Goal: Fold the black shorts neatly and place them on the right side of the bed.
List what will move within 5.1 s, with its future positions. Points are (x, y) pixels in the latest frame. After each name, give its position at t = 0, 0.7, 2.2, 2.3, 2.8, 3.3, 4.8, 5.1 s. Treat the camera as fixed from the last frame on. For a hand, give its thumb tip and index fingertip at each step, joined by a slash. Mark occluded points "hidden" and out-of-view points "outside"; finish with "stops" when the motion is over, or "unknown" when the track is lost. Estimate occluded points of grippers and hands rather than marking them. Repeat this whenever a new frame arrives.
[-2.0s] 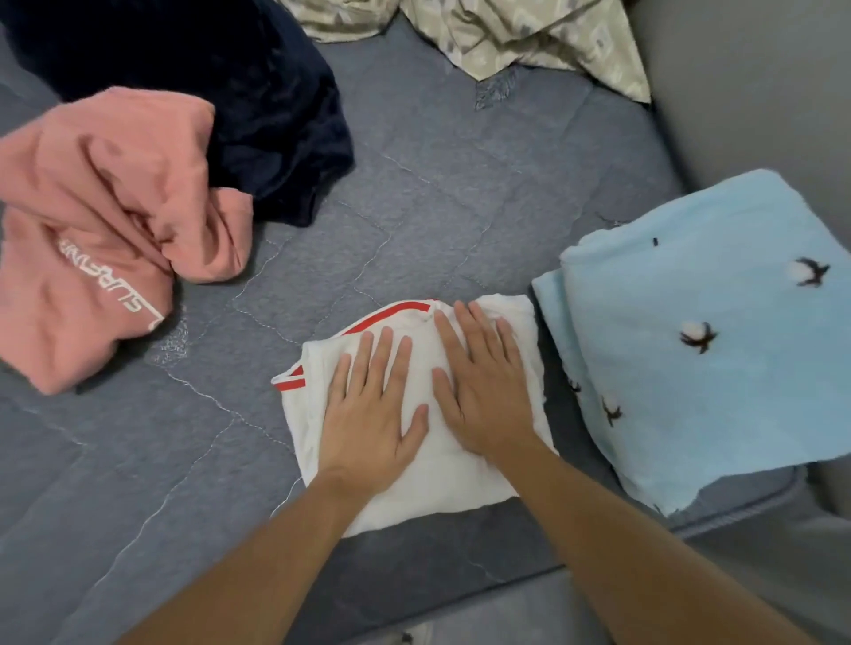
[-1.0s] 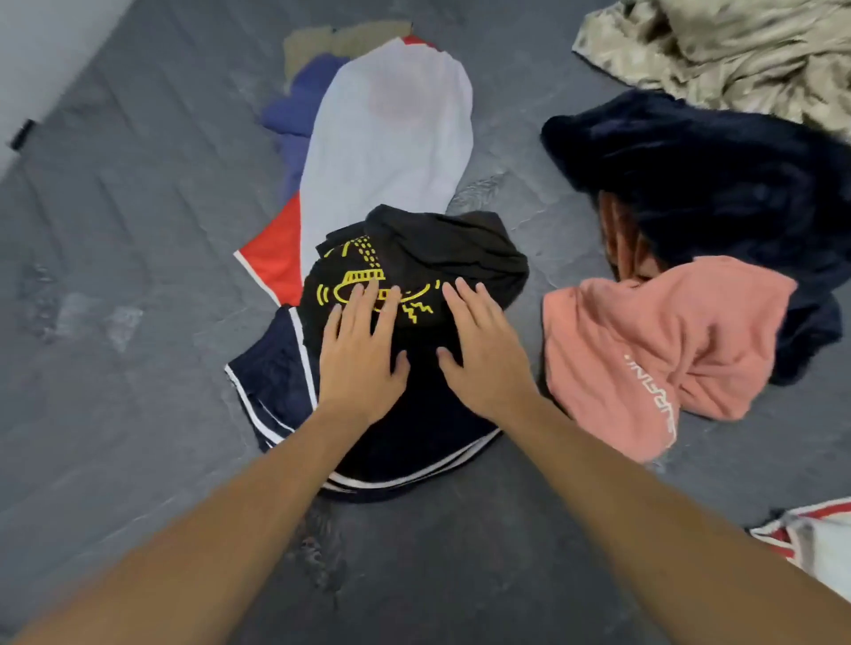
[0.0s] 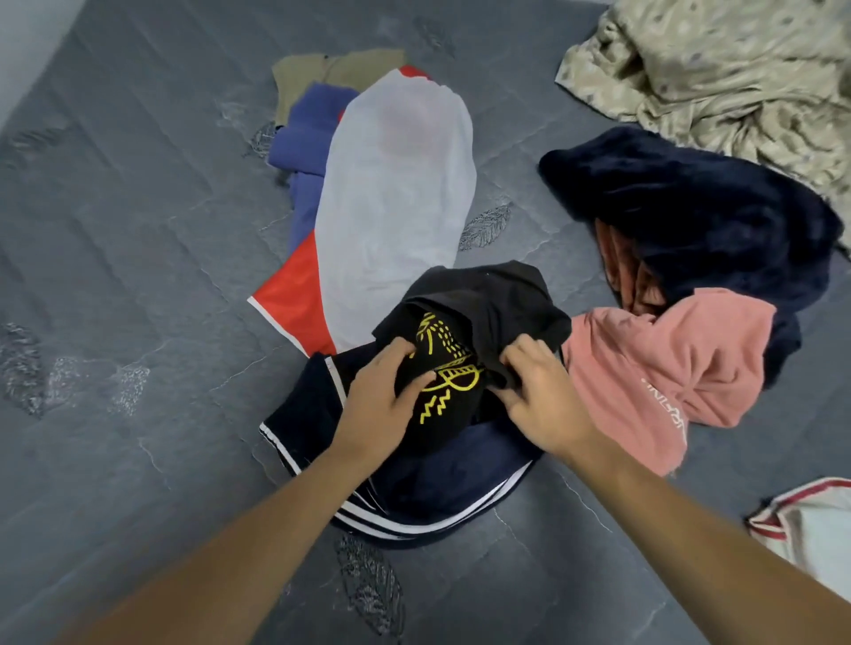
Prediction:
left hand: (431, 372)/(422, 362) (466, 408)/(473, 387) unknown

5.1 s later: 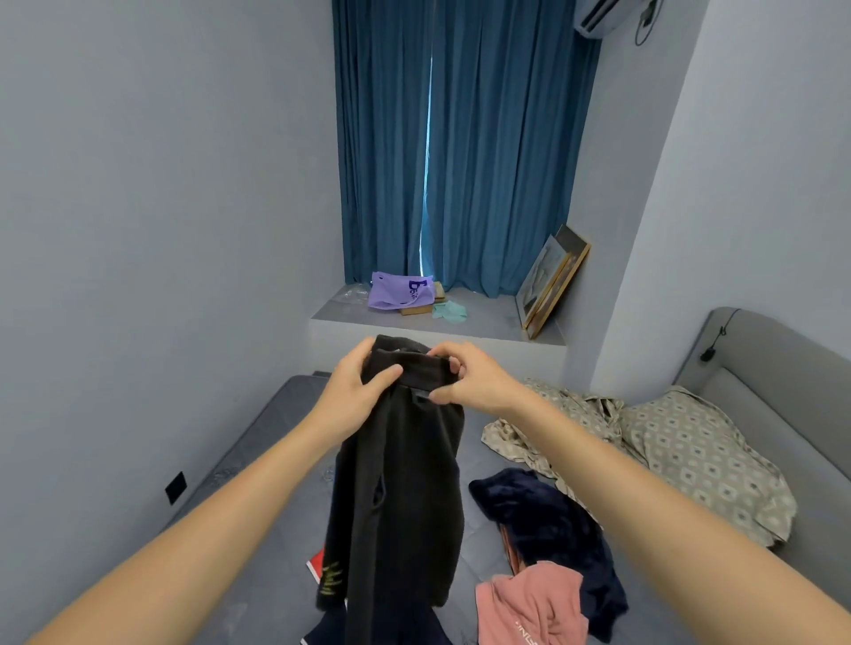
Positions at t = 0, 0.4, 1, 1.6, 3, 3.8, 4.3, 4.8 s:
black shorts with yellow print: (399, 485) (392, 500) (408, 569) outside outside outside (384, 623) (385, 612)
left hand: (399, 366)/(400, 348) (385, 357)/(387, 349) (354, 443)/(353, 418) (275, 515)/(279, 497) outside outside (327, 596)/(332, 594) (353, 589)/(336, 579)
right hand: (431, 394)/(425, 365) (452, 391)/(462, 389) (439, 455)/(444, 441) (359, 542)/(372, 523) outside outside (415, 595)/(417, 592) (396, 593)/(421, 569)

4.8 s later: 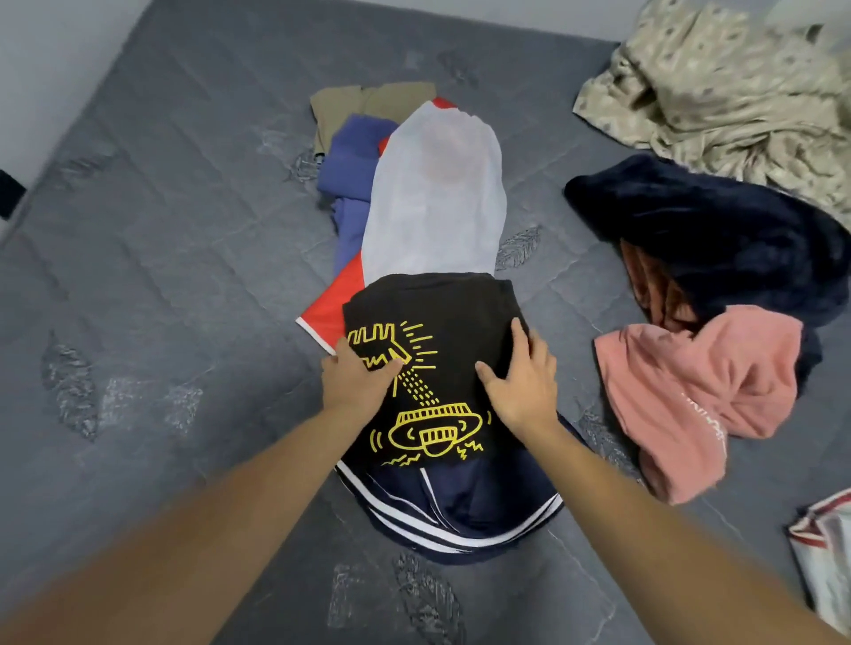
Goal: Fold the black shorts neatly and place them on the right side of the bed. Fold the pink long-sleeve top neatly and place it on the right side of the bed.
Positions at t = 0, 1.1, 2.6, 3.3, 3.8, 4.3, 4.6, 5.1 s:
black shorts with yellow print: (436, 370) (731, 486) outside stops
pink long-sleeve top: (698, 388) (698, 388) (698, 388) (665, 409) (674, 493) (675, 509) (756, 527) outside
left hand: (398, 361)/(360, 343) (691, 436)/(672, 402) (755, 488)/(727, 429) (636, 460)/(647, 439) (682, 522)/(656, 479) (655, 487)/(634, 482) (722, 504)/(727, 495) outside
right hand: (479, 363)/(519, 324) (795, 477)/(805, 454) (830, 491)/(842, 439) (701, 445)/(694, 418) (708, 566)/(717, 550) (751, 555)/(736, 522) (769, 592)/(771, 539) outside

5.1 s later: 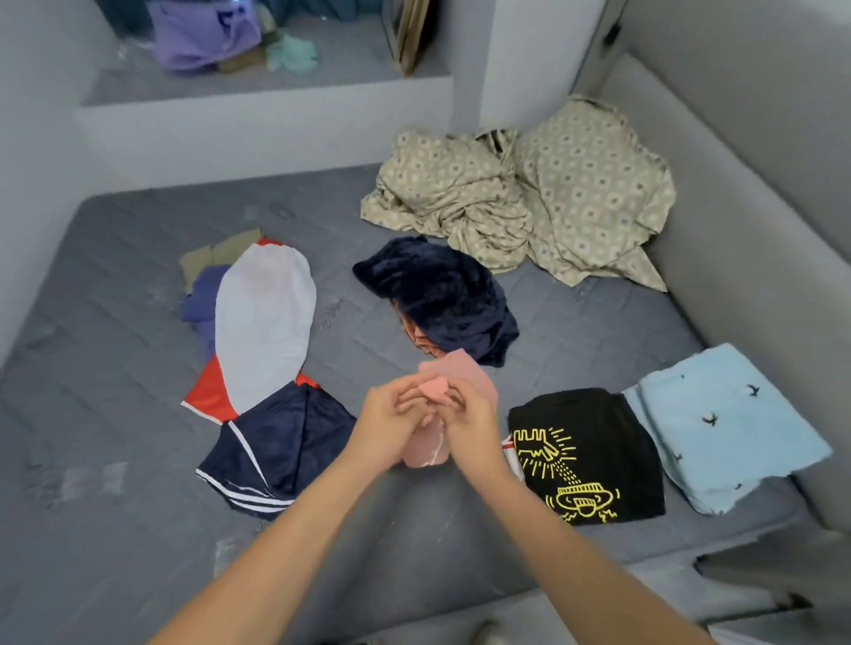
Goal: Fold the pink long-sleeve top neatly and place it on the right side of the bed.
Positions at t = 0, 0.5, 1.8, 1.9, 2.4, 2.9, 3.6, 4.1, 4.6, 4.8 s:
pink long-sleeve top: (445, 399) (444, 411) outside hidden hidden hidden hidden outside (185, 393) (221, 401)
left hand: (420, 413)/(436, 382) (417, 108)/(416, 114) unknown
right hand: (443, 411)/(432, 387) (507, 257)/(514, 240) outside unknown

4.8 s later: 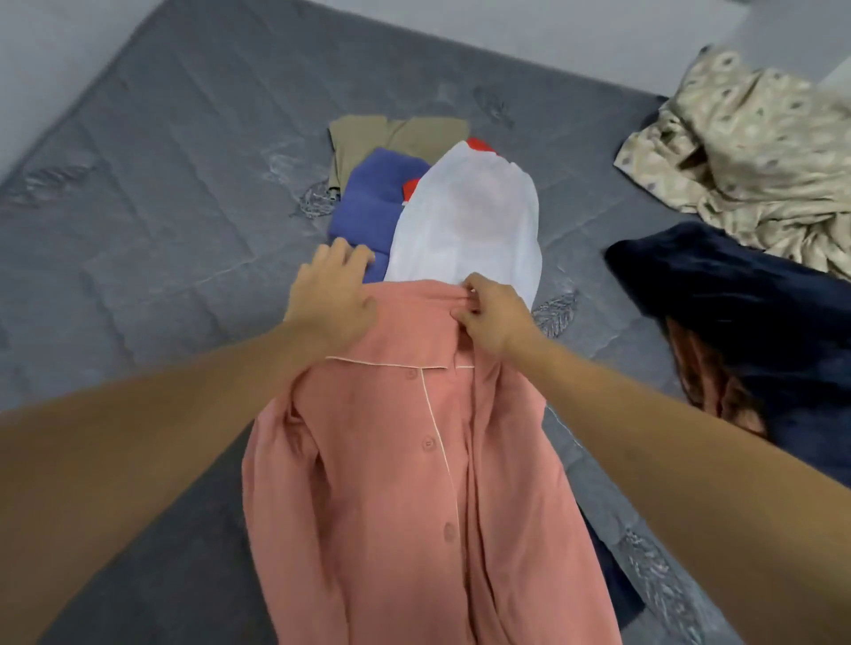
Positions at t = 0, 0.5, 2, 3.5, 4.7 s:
pink long-sleeve top: (419, 472) (436, 480) (493, 479) (522, 499) (556, 508)
left hand: (366, 304)/(363, 273) (502, 335)/(497, 327) (615, 368)/(615, 372) (631, 368)/(624, 369) (636, 370)/(628, 365)
right hand: (457, 313)/(462, 299) (518, 340)/(516, 330) (677, 429)/(675, 417) (740, 467)/(725, 467) outside

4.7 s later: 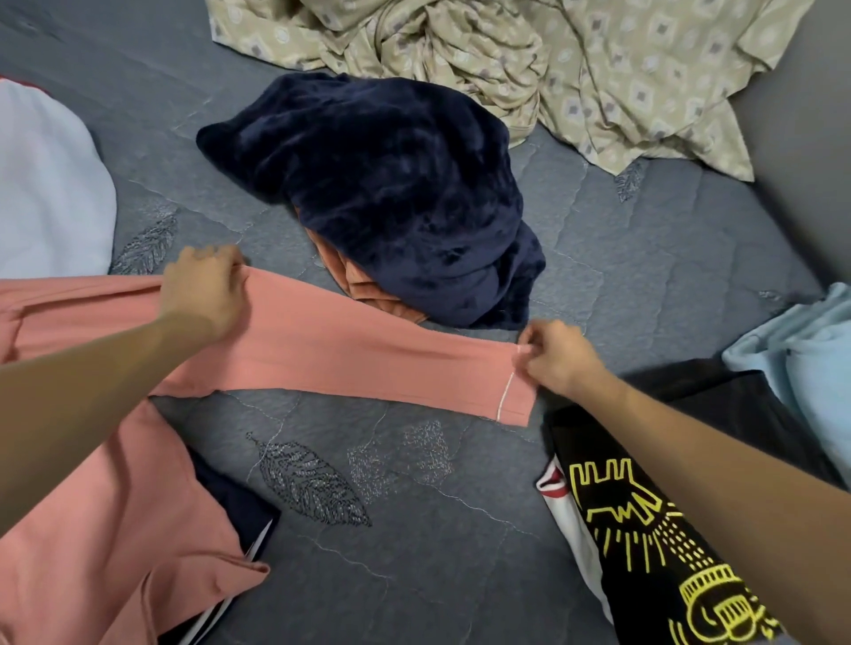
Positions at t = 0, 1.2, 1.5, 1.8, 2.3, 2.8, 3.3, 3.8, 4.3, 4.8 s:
pink long-sleeve top: (100, 479) outside outside outside outside outside outside outside outside outside
left hand: (238, 273)/(234, 270) outside outside outside outside outside outside outside outside outside
right hand: (530, 360)/(525, 354) outside outside outside outside outside outside outside outside outside

